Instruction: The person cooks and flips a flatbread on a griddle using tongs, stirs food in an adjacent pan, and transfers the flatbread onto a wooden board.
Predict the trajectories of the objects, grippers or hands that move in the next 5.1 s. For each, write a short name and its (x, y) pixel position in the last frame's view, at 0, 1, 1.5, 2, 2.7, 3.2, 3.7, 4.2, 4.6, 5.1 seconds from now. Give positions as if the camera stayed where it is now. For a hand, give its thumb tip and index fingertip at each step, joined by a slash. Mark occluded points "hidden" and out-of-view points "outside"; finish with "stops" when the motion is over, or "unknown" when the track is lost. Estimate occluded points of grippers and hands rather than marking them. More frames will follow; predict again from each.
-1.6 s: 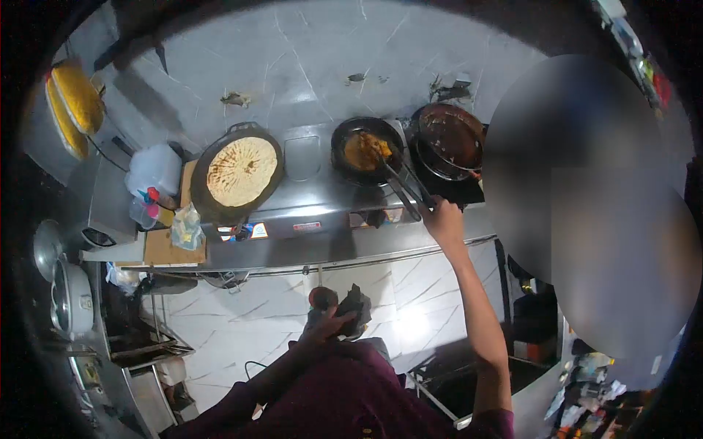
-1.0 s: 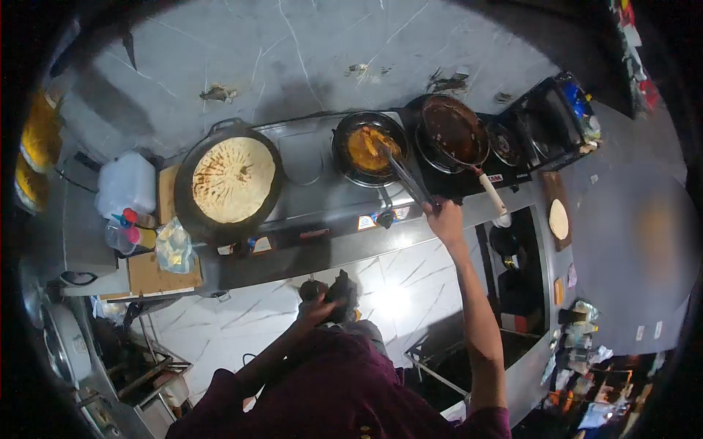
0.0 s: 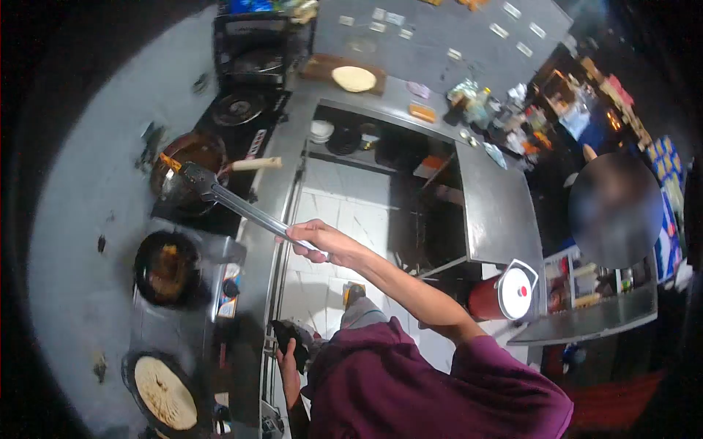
metal tongs: (247, 210) (478, 146) (463, 125) (458, 122) (469, 124) (460, 125) (445, 118) (443, 117) (438, 118) (442, 112)
black and white cloth: (292, 340) (396, 203) (388, 162) (374, 155) (393, 152) (383, 153) (364, 154) (360, 153) (359, 142) (366, 155)
orange sauced food piece: (170, 162) (469, 109) (458, 92) (455, 92) (468, 94) (459, 96) (441, 88) (439, 88) (428, 92) (425, 96)
left hand: (291, 342)/(281, 341) (398, 197)/(391, 201) (389, 153)/(383, 159) (378, 147)/(371, 154) (395, 145)/(390, 150) (386, 147)/(381, 152) (366, 147)/(362, 152) (362, 144)/(355, 151) (361, 138)/(360, 144) (365, 151)/(364, 156)
right hand: (289, 231)/(280, 244) (486, 169)/(481, 175) (468, 145)/(462, 151) (461, 142)/(456, 148) (471, 144)/(467, 151) (465, 144)/(459, 149) (448, 138)/(445, 143) (446, 137)/(444, 143) (446, 133)/(444, 138) (451, 120)/(452, 122)

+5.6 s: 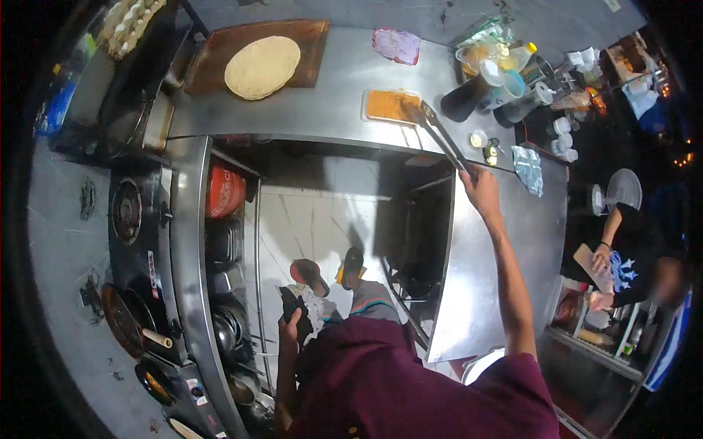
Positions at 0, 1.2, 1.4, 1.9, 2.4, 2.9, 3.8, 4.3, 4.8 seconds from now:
metal tongs: (444, 139) (452, 153) (404, 208) (184, 436) outside outside outside outside outside
black and white cloth: (300, 311) (287, 341) (262, 354) (249, 416) outside (258, 429) outside outside (262, 431)
toasted flatbread: (185, 429) (185, 429) (185, 429) (185, 429) (185, 429) (185, 429) (159, 432) (194, 430) (194, 430)
left hand: (297, 310)/(298, 307) (290, 336)/(293, 332) (264, 353)/(269, 350) (247, 418)/(249, 412) outside (256, 433)/(258, 425) outside outside/(259, 436) (259, 435)/(262, 428)
right hand: (462, 170)/(468, 166) (469, 187)/(479, 187) (429, 249)/(441, 243) outside/(198, 438) outside outside outside/(174, 438) (179, 433)/(176, 436) (179, 430)/(177, 437)

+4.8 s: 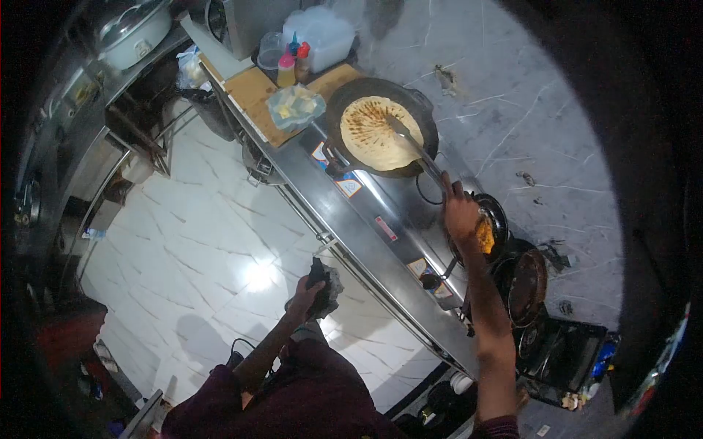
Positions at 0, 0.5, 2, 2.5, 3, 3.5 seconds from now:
metal tongs: (421, 151) (410, 153) (562, 292) outside outside (512, 418)
black and white cloth: (322, 289) (325, 290) (348, 319) (374, 346) (435, 411) (451, 405)
toasted flatbread: (381, 133) (380, 131) (524, 160) (533, 428) (510, 438) (523, 409)
left hand: (322, 283)/(319, 281) (326, 285)/(323, 282) (356, 310)/(356, 316) (385, 346)/(374, 338) (440, 408)/(435, 408) (454, 406)/(448, 403)
right hand: (448, 199)/(448, 173) (444, 193)/(444, 175) (536, 330)/(523, 327) outside outside (502, 423)/(504, 424)

